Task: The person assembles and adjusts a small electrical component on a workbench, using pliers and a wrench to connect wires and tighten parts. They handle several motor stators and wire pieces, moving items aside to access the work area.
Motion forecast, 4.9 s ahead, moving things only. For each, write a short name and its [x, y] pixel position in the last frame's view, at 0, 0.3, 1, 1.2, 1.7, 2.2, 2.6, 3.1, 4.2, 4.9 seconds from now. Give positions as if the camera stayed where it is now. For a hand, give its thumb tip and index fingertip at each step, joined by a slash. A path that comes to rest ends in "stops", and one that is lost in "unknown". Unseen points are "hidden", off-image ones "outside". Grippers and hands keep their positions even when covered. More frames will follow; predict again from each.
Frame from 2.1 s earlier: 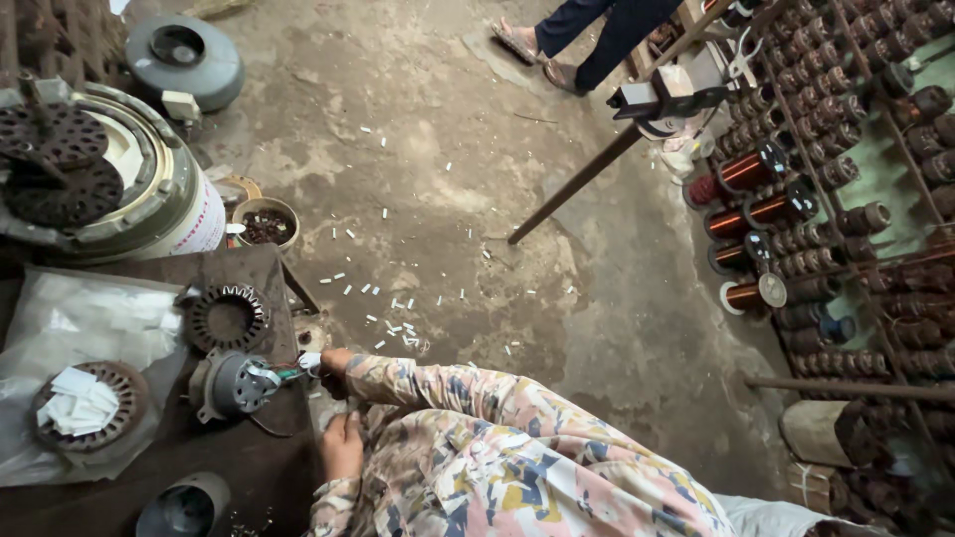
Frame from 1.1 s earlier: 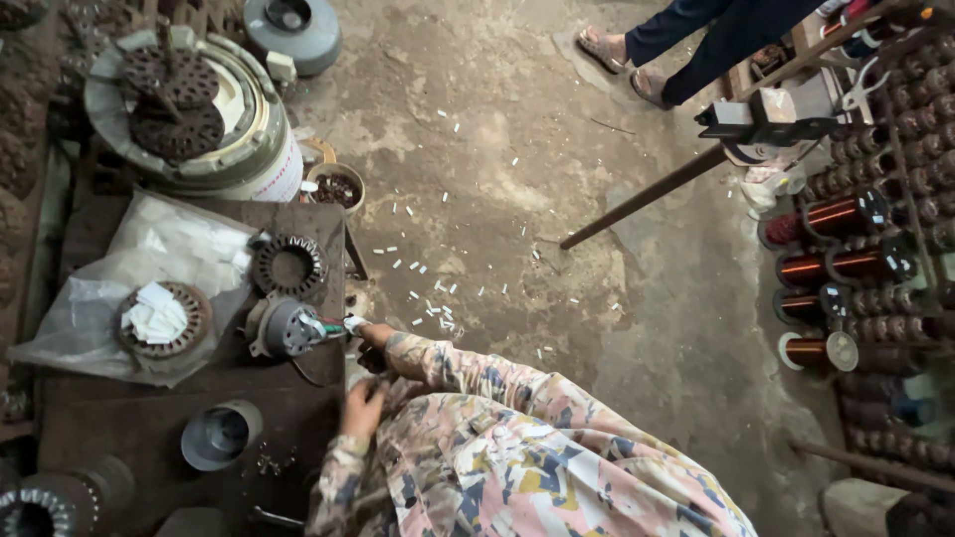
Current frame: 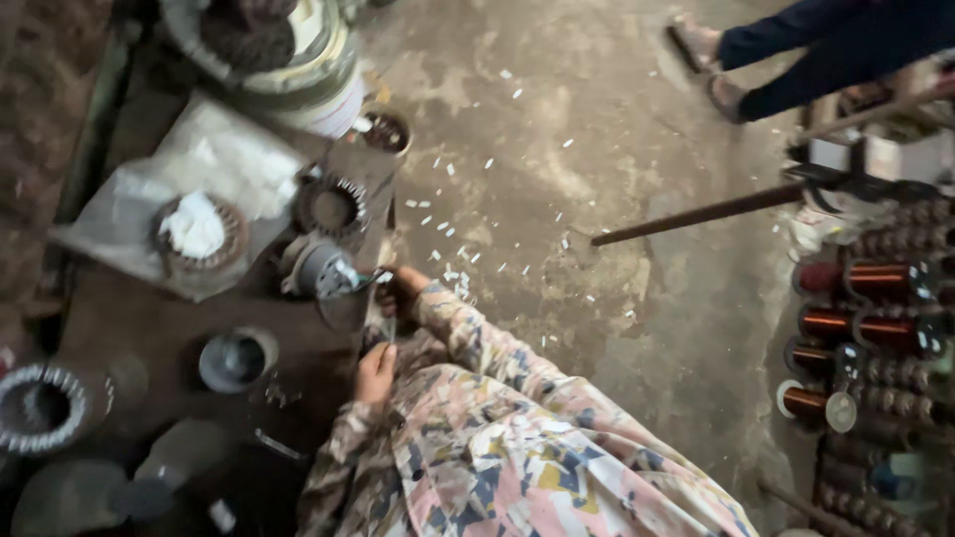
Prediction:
white cylindrical capacitor: [384, 277] [392, 262] [380, 268] [364, 272] [342, 295] [350, 313] [341, 324] [340, 318] [354, 312] [371, 274]
gray power cable: [388, 331] [412, 335] [394, 291] [389, 297] [375, 311] [361, 326] [356, 327] [359, 327] [365, 325] [403, 298]
left hand: [394, 341]/[395, 341] [394, 309]/[402, 309] [381, 283]/[397, 283] [369, 279]/[388, 290] [344, 293]/[368, 305] [347, 286]/[349, 305] [347, 297]/[350, 318] [359, 303]/[361, 320] [374, 263]/[381, 273] [382, 270]/[390, 272]
right hand: [383, 267]/[372, 275] [414, 268]/[403, 292] [406, 286]/[404, 305] [382, 286]/[386, 310] [360, 318]/[366, 321] [356, 326]/[362, 332] [360, 322]/[364, 328] [363, 329]/[371, 331] [368, 336]/[369, 328] [415, 295]/[413, 302]

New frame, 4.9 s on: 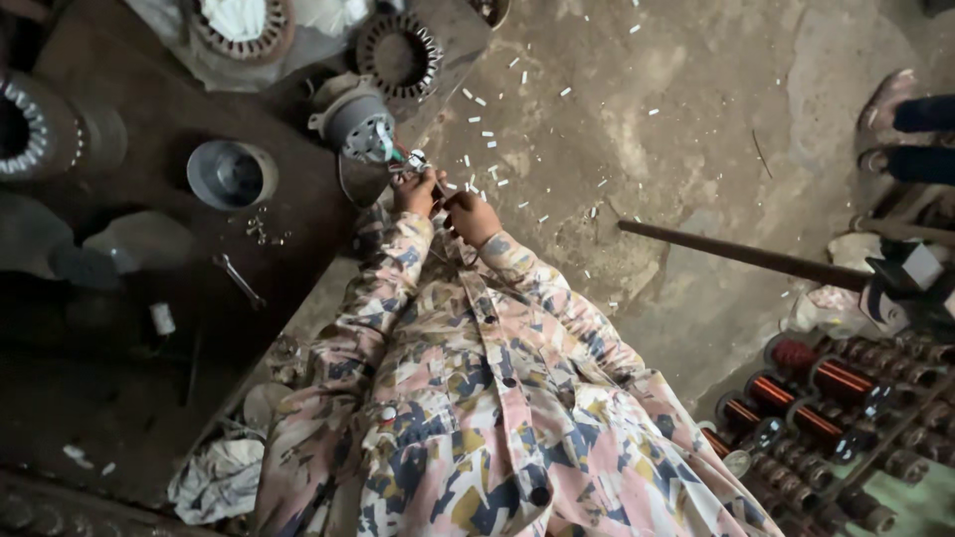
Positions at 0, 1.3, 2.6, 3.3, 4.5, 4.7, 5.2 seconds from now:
gray fan motor: [355, 119] [355, 119] [355, 119] [330, 136] [269, 164] [269, 154] [247, 172]
white cylindrical capacitor: [416, 160] [422, 161] [398, 154] [368, 170] [253, 189] [265, 177] [277, 171]
gray power cable: [439, 200] [436, 219] [378, 277] [396, 239] [322, 214] [330, 208] [316, 233]
left hand: [430, 162]/[436, 167] [424, 166]/[433, 180] [383, 217]/[379, 218] [358, 187]/[352, 182] [271, 200]/[261, 196] [286, 202]/[270, 195] [275, 213]/[253, 203]
right hand: [453, 203]/[447, 209] [445, 201]/[446, 212] [403, 169]/[411, 142] [389, 181]/[376, 158] [275, 188]/[265, 167] [293, 178]/[279, 159] [280, 188]/[282, 170]

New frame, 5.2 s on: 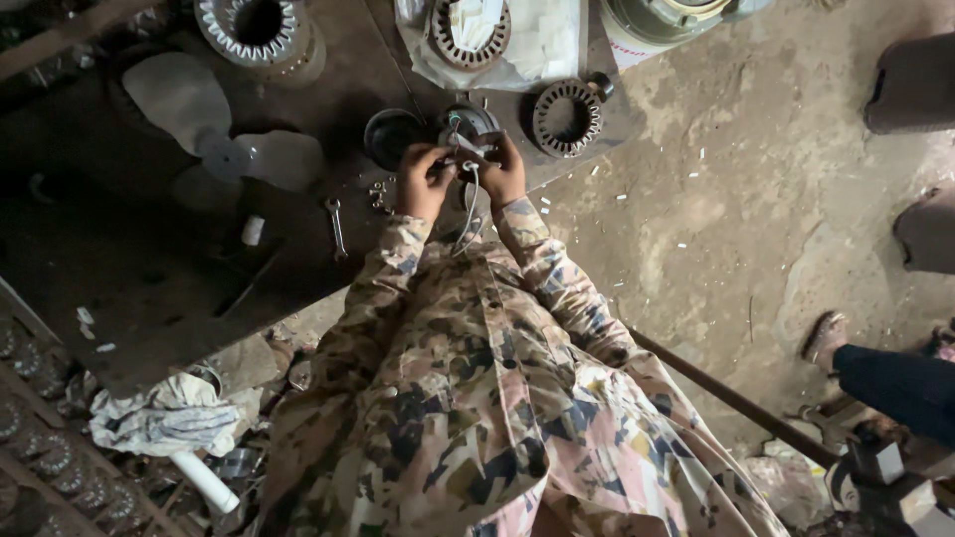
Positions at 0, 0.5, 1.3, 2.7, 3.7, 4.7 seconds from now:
gray fan motor: [469, 127] [516, 107] stops
white cylindrical capacitor: [485, 142] [494, 141] [476, 178] [526, 142] stops
gray cup-shaped motor cover: [394, 137] [394, 137] [394, 137] [394, 137] [394, 137] [424, 118]
gray power cable: [472, 206] [467, 200] [455, 219] [491, 221] [470, 259] [455, 178]
left hand: [453, 169]/[446, 151] [450, 176]/[451, 147] [433, 171]/[430, 159] [453, 241]/[458, 240] [452, 255]/[445, 251] [408, 142]/[388, 104]
right hand: [465, 153]/[477, 141] [477, 161]/[499, 157] [463, 184]/[469, 169] [529, 203]/[519, 203] [486, 262]/[483, 255] [478, 217]/[467, 186]

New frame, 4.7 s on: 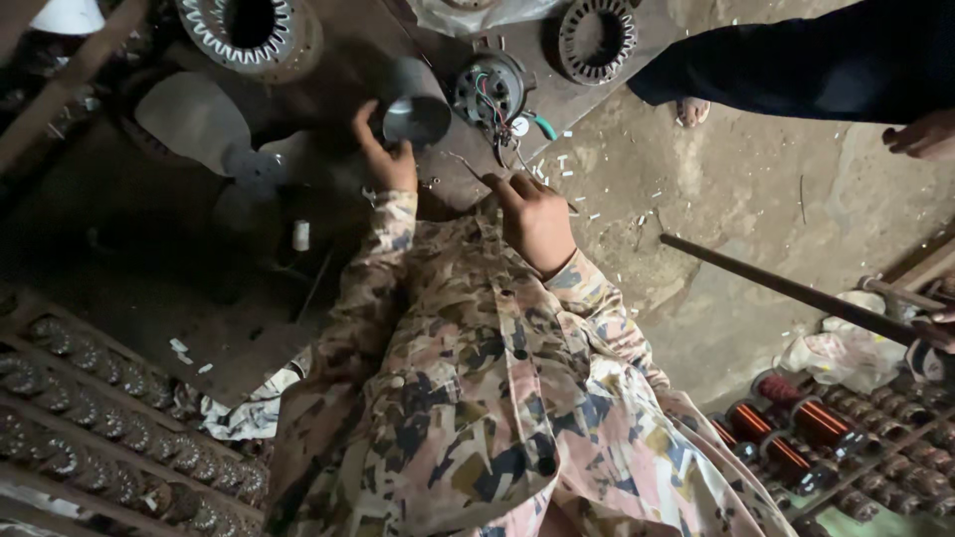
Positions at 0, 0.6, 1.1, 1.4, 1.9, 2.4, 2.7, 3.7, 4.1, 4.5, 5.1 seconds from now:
gray cup-shaped motor cover: [413, 104] [502, 91] [549, 82] [503, 26] [488, 11] [477, 11] [483, 6] [464, 180] [461, 205] [470, 205] [491, 222]
gray power cable: [470, 170] [482, 163] [495, 155] [504, 149] [471, 141] [458, 136] [458, 136] [489, 132] [495, 131] [521, 136] hidden
left hand: [405, 134]/[372, 104] [464, 136]/[441, 121] [470, 116]/[476, 86] [425, 84]/[428, 46] [413, 66]/[428, 27] [414, 67]/[430, 28] [419, 70]/[438, 30] [471, 153]/[488, 125] [464, 141]/[453, 151] [438, 202]/[427, 193] [442, 199]/[433, 186]
right hand: [506, 202]/[485, 176] [531, 162]/[521, 131] [542, 156]/[532, 125] [511, 131]/[506, 99] [488, 123]/[477, 85] [487, 125]/[477, 95] [477, 120]/[464, 87] [441, 176]/[434, 157] [454, 176]/[438, 170] [459, 180]/[438, 174] [528, 198]/[469, 140]

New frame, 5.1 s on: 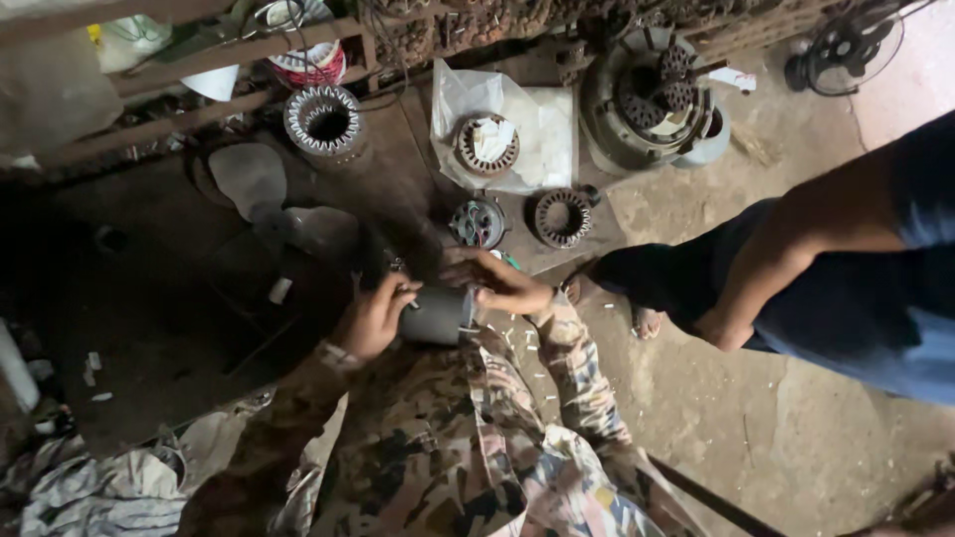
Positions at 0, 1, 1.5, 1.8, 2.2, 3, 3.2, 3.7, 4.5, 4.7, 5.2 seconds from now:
gray cup-shaped motor cover: [437, 315] [449, 220] [378, 239] [342, 232] [312, 215] [243, 197] [255, 211] [256, 214] [155, 225] [214, 235] [348, 226]
gray power cable: hidden [380, 206] [340, 259] [326, 242] [320, 251] [309, 268] [307, 272] [306, 268] [315, 249] [317, 244] [323, 231]
left hand: [411, 297]/[409, 285] [339, 318]/[339, 313] [306, 364]/[299, 368] [362, 282]/[337, 276] [323, 272]/[327, 270] [350, 275]/[350, 265] [355, 273]/[350, 275] [357, 266]/[350, 272] [364, 246]/[361, 253] [368, 255]/[364, 268] [375, 269]/[372, 273]
right hand: [475, 316]/[448, 263] [462, 273]/[447, 201] [414, 268]/[352, 250] [393, 266]/[336, 234] [364, 263]/[321, 204] [244, 191]/[246, 139] [115, 7]/outside [132, 15]/outside [331, 145]/[308, 111] [401, 192]/[399, 177] [481, 342]/[472, 320]

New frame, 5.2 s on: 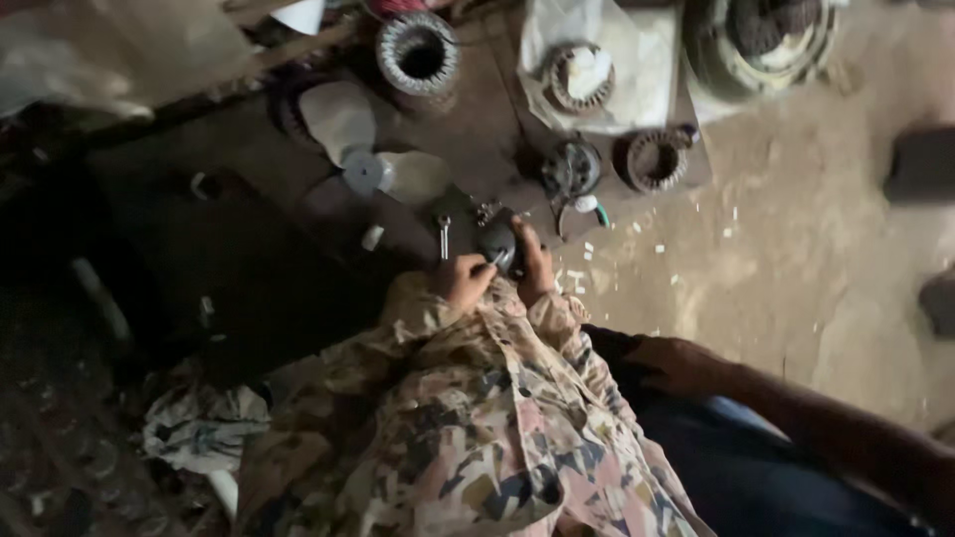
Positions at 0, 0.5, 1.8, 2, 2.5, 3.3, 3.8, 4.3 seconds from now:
gray fan motor: [570, 169] [570, 169] [570, 169] [570, 169] [570, 169] [654, 191] [647, 189] [627, 193]
white cylindrical capacitor: [585, 204] [585, 204] [598, 241] [632, 234] [602, 208] [623, 225] hidden hidden
gray cup-shaped motor cover: [500, 243] [591, 249] [634, 245] stops
gray power cable: [494, 261] [649, 227] [624, 167] stops
left hand: [497, 270]/[490, 272] [546, 279]/[538, 272] [590, 232]/[586, 216] [594, 237]/[587, 217] [587, 237]/[584, 221] [615, 217]/[640, 211] [602, 196]/[620, 188] [585, 212]/[592, 196]
right hand: [621, 357]/[608, 332] [568, 240]/[590, 241] [634, 235]/[630, 239] [647, 229]/[665, 229] [630, 219]/[642, 198] [650, 235]/[654, 232] [623, 205]/[632, 199] [622, 200]/[638, 204]

